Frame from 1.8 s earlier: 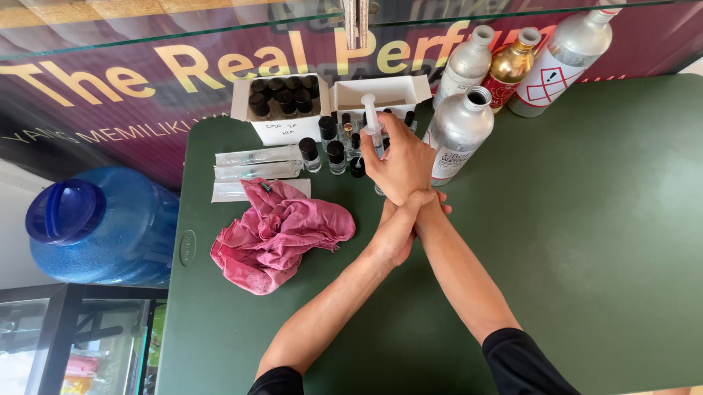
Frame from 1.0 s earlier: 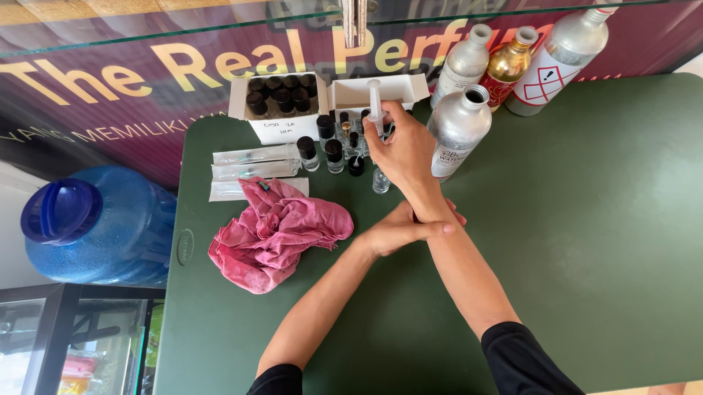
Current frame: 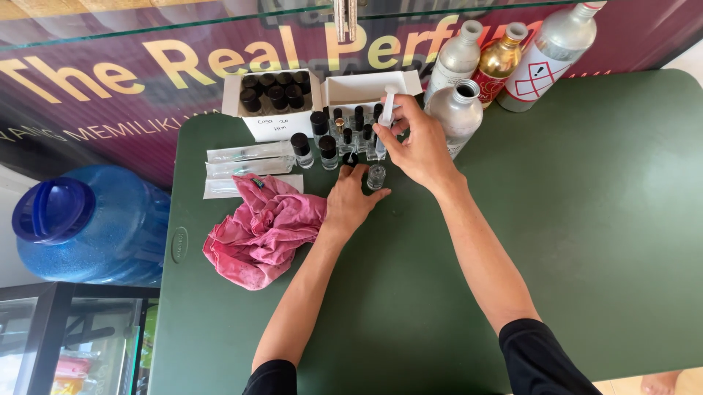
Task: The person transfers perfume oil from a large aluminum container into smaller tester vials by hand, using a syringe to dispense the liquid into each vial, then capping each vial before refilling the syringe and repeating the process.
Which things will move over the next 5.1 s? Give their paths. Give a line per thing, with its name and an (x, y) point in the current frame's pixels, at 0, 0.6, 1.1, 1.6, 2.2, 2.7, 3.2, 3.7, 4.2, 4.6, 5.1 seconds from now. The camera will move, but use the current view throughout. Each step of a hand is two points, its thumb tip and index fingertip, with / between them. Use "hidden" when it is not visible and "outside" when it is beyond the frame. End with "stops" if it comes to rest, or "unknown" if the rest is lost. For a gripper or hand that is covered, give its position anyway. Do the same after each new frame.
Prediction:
clear plastic syringe with needle: (386, 118) (414, 119) (418, 126) (445, 121) (441, 122) (432, 125) (457, 119) (432, 125) (458, 118) (433, 124) (426, 126)
left hand: (387, 194)/(367, 169) (378, 178)/(364, 166) (381, 179)/(365, 167) (382, 183)/(367, 171) stops
right hand: (375, 129)/(385, 103) (403, 130)/(432, 83) (411, 133)/(441, 88) (442, 121)/(484, 79) (437, 122)/(475, 82) (426, 128)/(460, 88) (454, 117)/(497, 78) (424, 128)/(456, 89) (453, 117)/(494, 82) (441, 122)/(458, 88) (433, 124)/(452, 88)

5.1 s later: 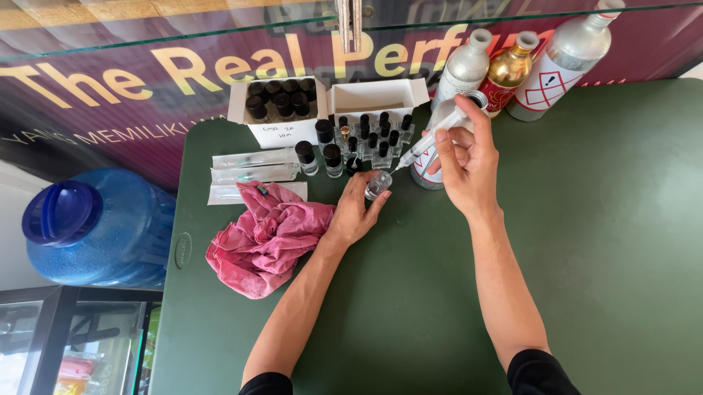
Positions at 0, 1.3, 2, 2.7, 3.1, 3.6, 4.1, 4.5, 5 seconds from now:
clear plastic syringe with needle: (433, 136) (428, 145) (439, 153) (433, 148) (443, 149) (443, 145) (426, 145) (435, 137) (426, 144)
right hand: (440, 135)/(459, 99) (435, 137)/(434, 131) (481, 130)/(447, 131) (476, 123)/(437, 128) (490, 119)/(455, 129) (494, 116)/(472, 118) (458, 132)/(451, 109) (433, 132)/(468, 94) (419, 143)/(451, 110)

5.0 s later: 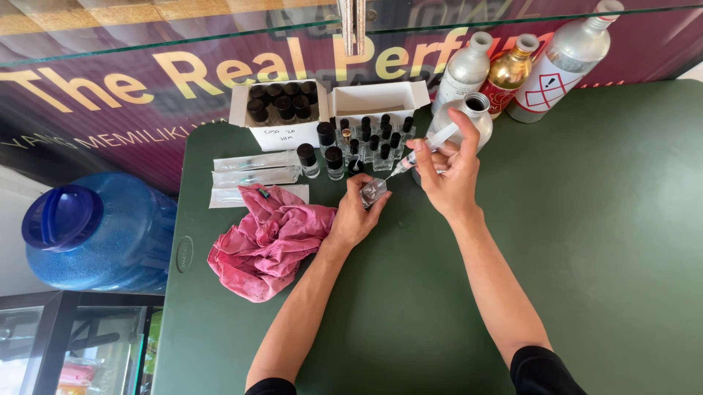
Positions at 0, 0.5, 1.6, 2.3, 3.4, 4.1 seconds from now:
small uncapped clear glass vial: (372, 191) (370, 190) (373, 186) (374, 186) (378, 176) (374, 179)
left hand: (388, 197)/(365, 178) (385, 194)/(361, 177) (384, 194)/(367, 175) (383, 193)/(368, 174) (389, 186)/(377, 167) (389, 183)/(377, 173)
right hand: (420, 146)/(451, 113) (428, 144)/(469, 109) (431, 144)/(469, 111) (439, 141)/(481, 108) (430, 141)/(462, 106) (432, 141)/(461, 108)

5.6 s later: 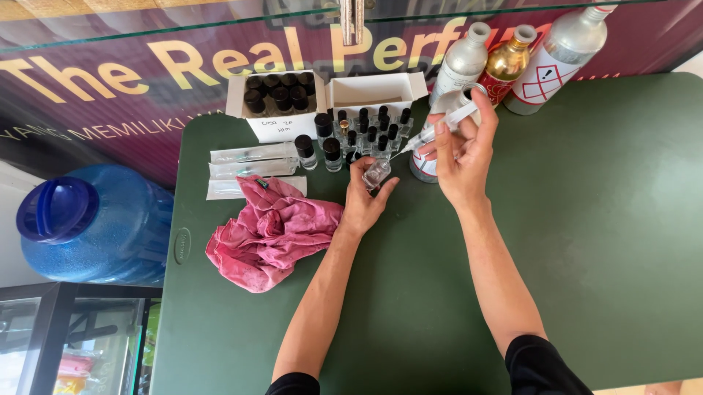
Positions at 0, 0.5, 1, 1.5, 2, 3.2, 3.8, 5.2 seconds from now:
clear plastic syringe with needle: (442, 125) (432, 129) (435, 129) (432, 132) (425, 127) stops
right hand: (439, 126)/(474, 91) (433, 129)/(459, 91) (437, 127)/(472, 92) (432, 132)/(460, 95) (428, 134)/(456, 87) (431, 130)/(457, 94) (425, 132)/(450, 94) (428, 134)/(456, 96)

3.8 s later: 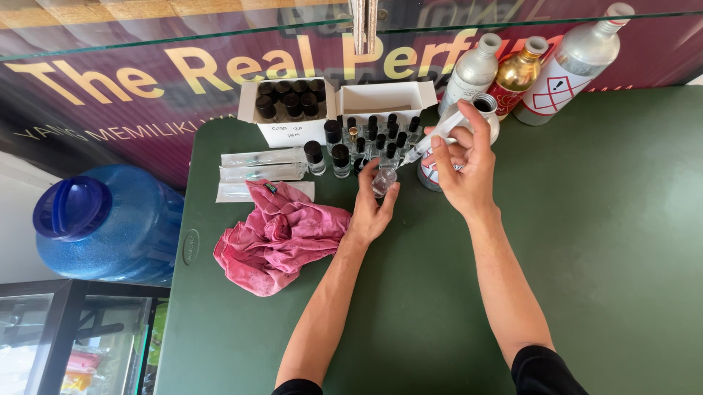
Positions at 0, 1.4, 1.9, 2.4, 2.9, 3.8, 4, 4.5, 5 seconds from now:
clear plastic syringe with needle: (433, 138) (436, 139) (431, 138) (424, 140) (439, 140) (435, 139) (434, 136) (437, 137) (447, 137)
left hand: (396, 183)/(384, 163) (395, 183)/(384, 167) (395, 183)/(384, 167) (392, 184)/(381, 168) (402, 188)/(381, 176) (402, 189)/(382, 172) (398, 184)/(388, 166) stops
right hand: (436, 141)/(461, 103) (438, 142)/(467, 105) (433, 143)/(461, 105) (422, 149)/(451, 108) (441, 140)/(468, 106) (435, 140)/(460, 104) (437, 138)/(462, 101) (472, 123)/(443, 111) (499, 119)/(455, 114)

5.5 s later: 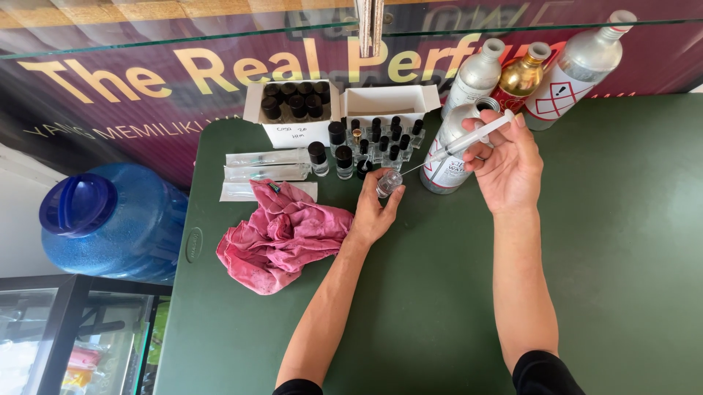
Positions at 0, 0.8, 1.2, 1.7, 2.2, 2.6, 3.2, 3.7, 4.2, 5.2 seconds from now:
right hand: (526, 120)/(484, 116) (526, 120)/(492, 114) (524, 121)/(492, 114) (523, 122)/(492, 114) (524, 121)/(493, 114) (510, 127)/(486, 112) stops

